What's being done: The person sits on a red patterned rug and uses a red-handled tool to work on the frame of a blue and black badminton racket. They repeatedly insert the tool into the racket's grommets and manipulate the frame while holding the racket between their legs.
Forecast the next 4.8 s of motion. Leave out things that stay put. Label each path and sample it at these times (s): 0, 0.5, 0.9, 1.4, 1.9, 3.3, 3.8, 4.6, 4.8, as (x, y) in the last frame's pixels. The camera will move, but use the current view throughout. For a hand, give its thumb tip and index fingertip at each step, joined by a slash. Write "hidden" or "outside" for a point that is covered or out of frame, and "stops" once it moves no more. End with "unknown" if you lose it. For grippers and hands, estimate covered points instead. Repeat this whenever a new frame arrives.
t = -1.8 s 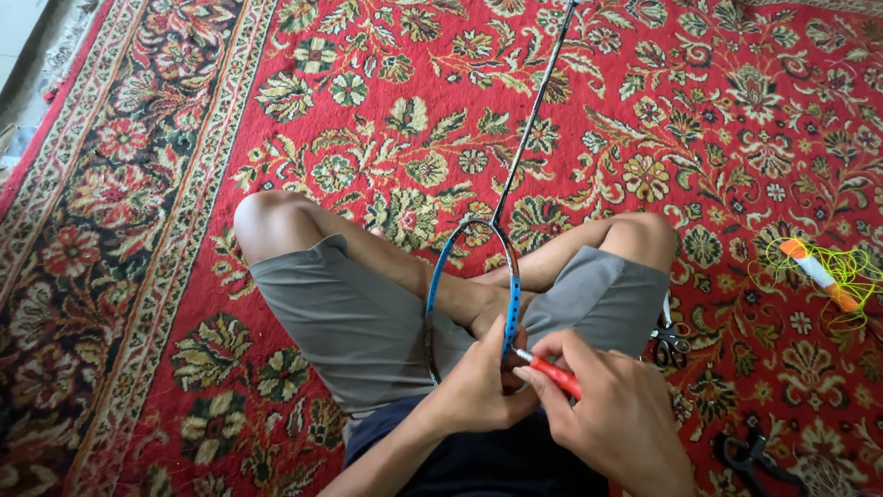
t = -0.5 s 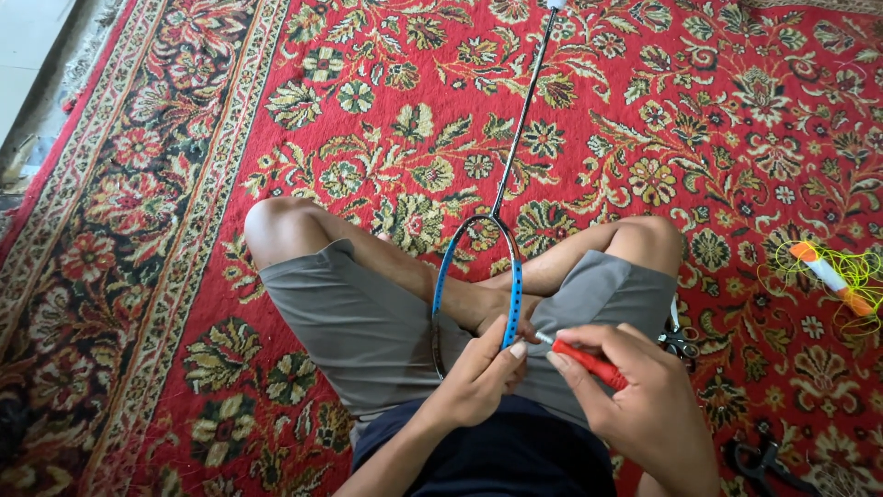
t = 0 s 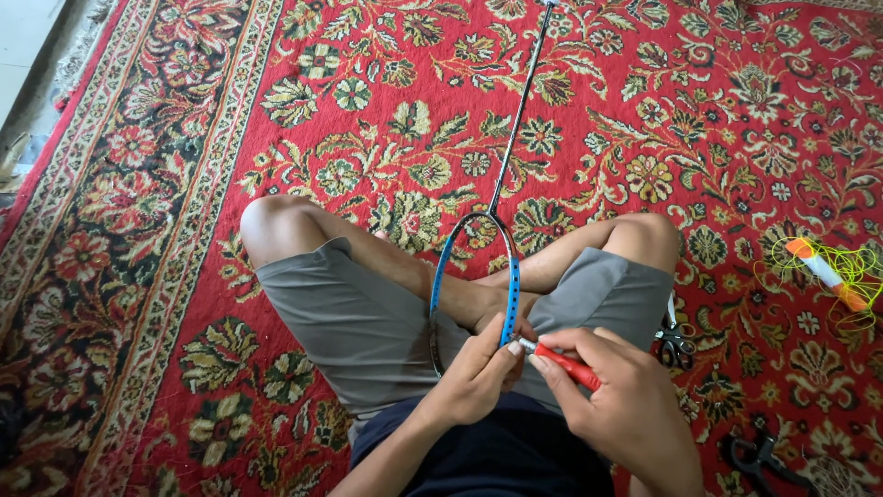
red-handled tool: (564, 363) (547, 371) (547, 368) (577, 355) (557, 351) (555, 357) (567, 357) (554, 360) (544, 363)
left hand: (520, 340)/(534, 344) (540, 371)/(536, 353) (540, 370)/(537, 352) (510, 331)/(522, 326) (510, 329)/(521, 328) (516, 336)/(531, 335) (520, 331)/(527, 334) (511, 337)/(525, 335) (511, 340)/(525, 338)
right hand: (542, 359)/(543, 345) (538, 371)/(532, 354) (546, 370)/(540, 366) (560, 359)/(562, 345) (533, 345)/(534, 336) (537, 355)/(546, 350) (544, 360)/(550, 341) (533, 361)/(538, 347) (524, 368)/(525, 345)

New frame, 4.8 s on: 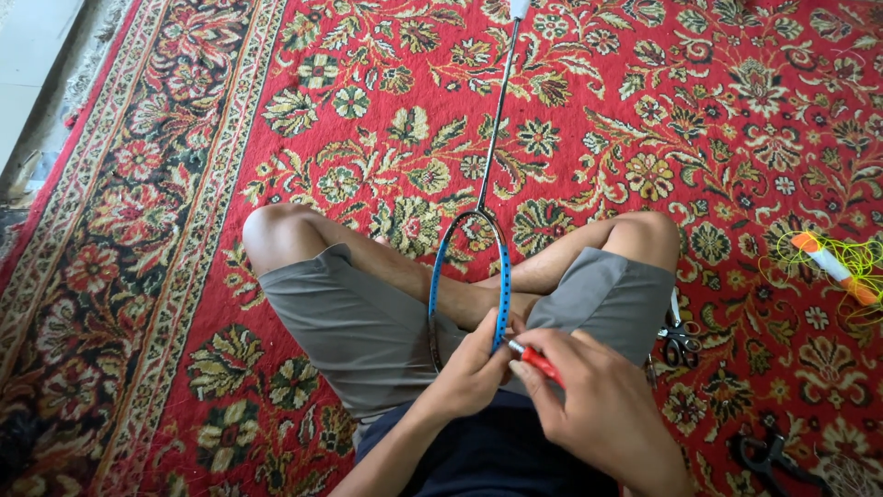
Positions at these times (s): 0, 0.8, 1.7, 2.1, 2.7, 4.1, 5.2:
red-handled tool: (539, 363) (538, 364) (560, 348) (555, 352) (555, 369) (535, 366) (561, 349)
left hand: (509, 341)/(522, 339) (535, 376)/(536, 350) (512, 329)/(525, 333) (514, 333)/(525, 338) (548, 399)/(538, 354) (538, 375)/(527, 340) (512, 349)/(525, 336)
right hand: (520, 369)/(521, 346) (541, 377)/(527, 359) (539, 348)/(538, 335) (536, 350)/(536, 332) (534, 363)/(556, 367) (523, 373)/(521, 350) (545, 353)/(552, 324)

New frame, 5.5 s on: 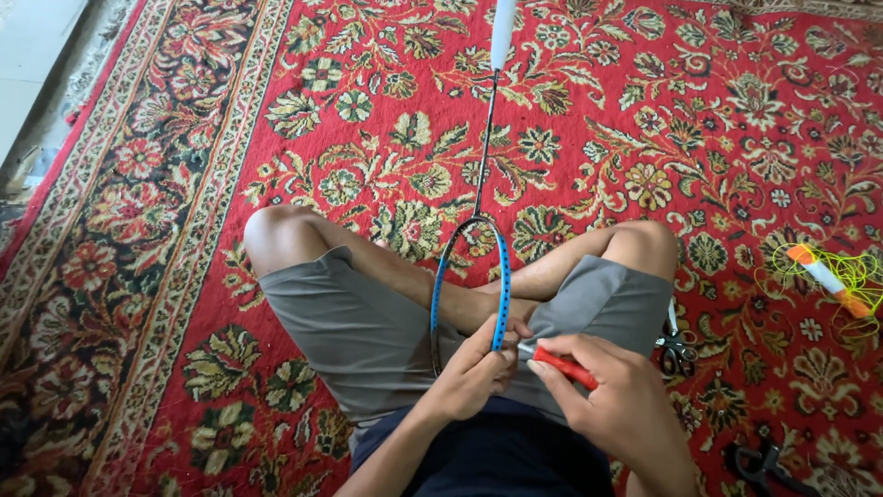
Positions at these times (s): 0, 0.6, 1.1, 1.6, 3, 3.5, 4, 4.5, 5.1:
red-handled tool: (560, 363) (546, 370) (549, 379) (539, 352) (531, 372) (534, 361) (555, 362) (556, 356) (543, 366)
left hand: (511, 352)/(529, 339) (518, 369)/(527, 347) (534, 400)/(530, 356) (507, 341)/(516, 340) (533, 382)/(525, 354) (521, 365)/(527, 340) (510, 340)/(511, 349) (509, 341)/(508, 358) (511, 358)/(512, 356)
right hand: (536, 365)/(539, 349) (521, 373)/(525, 348) (522, 372)/(537, 382) (522, 346)/(520, 350) (523, 370)/(520, 364) (531, 364)/(520, 350) (537, 366)/(544, 347) (534, 352)/(536, 339) (523, 366)/(533, 361)

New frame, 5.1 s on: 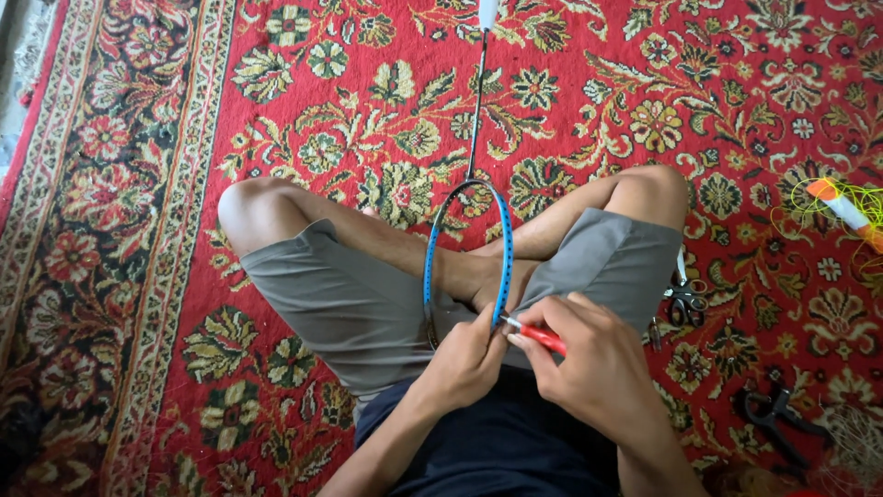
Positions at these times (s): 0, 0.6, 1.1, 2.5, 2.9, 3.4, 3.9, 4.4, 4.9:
blue and black badminton racket: (469, 179) (469, 177) (463, 173) (461, 176) (459, 174) (448, 165) (468, 120) (494, 118) (499, 125)
red-handled tool: (541, 337) (530, 331) (558, 332) (516, 338) (518, 334) (532, 287) (552, 318) (623, 308) (631, 324)
left hand: (509, 328)/(510, 325) (508, 328)/(504, 324) (505, 311)/(506, 315) (506, 327)/(500, 317) (505, 331)/(503, 320) (497, 309)/(500, 310) (523, 223)/(555, 194) (563, 274)/(563, 232) (568, 267)/(562, 250)
right hand: (519, 338)/(530, 332) (519, 327)/(529, 346) (533, 332)/(541, 315) (508, 339)/(506, 330) (513, 341)/(509, 334) (513, 288)/(515, 269) (520, 315)/(522, 286) (593, 308)/(623, 281) (604, 315)/(605, 296)

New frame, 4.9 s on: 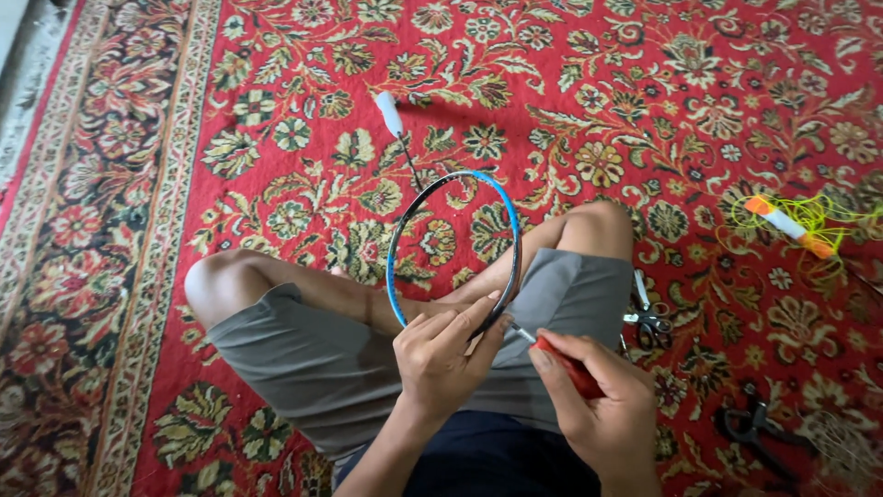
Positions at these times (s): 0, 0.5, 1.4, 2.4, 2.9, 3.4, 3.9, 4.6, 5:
left hand: (502, 313)/(493, 298) (505, 318)/(501, 304) (517, 331)/(517, 310) (512, 311)/(504, 296) (516, 319)/(515, 300) (518, 329)/(519, 306) (522, 322)/(520, 300) (523, 318)/(523, 302) (524, 325)/(534, 302)

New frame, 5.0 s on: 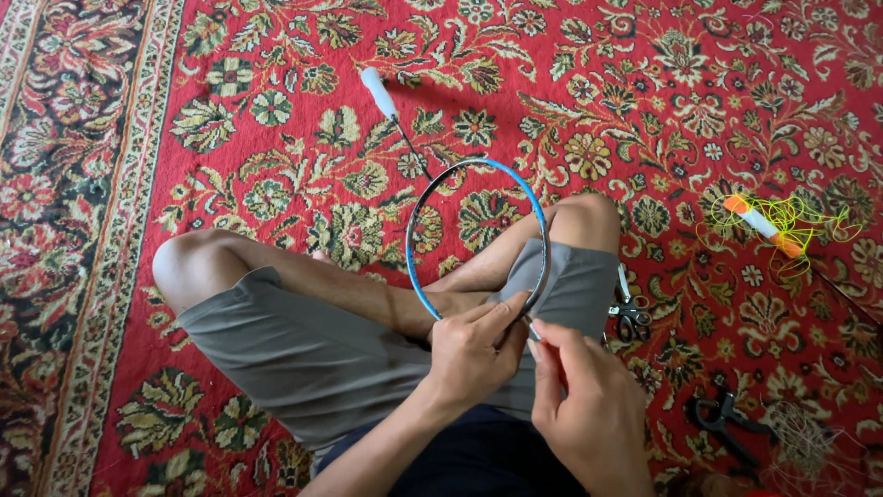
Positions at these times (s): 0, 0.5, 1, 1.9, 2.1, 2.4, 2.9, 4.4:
red-handled tool: (550, 353) (561, 359) (584, 354) (587, 354) (587, 355) (588, 355) (560, 352) (580, 358)
right hand: (539, 345)/(537, 326) (548, 349)/(545, 340) (555, 349)/(587, 307) (560, 346)/(574, 326) (560, 347)/(574, 325) (562, 348)/(574, 326) (554, 349)/(549, 320) (553, 346)/(565, 329)

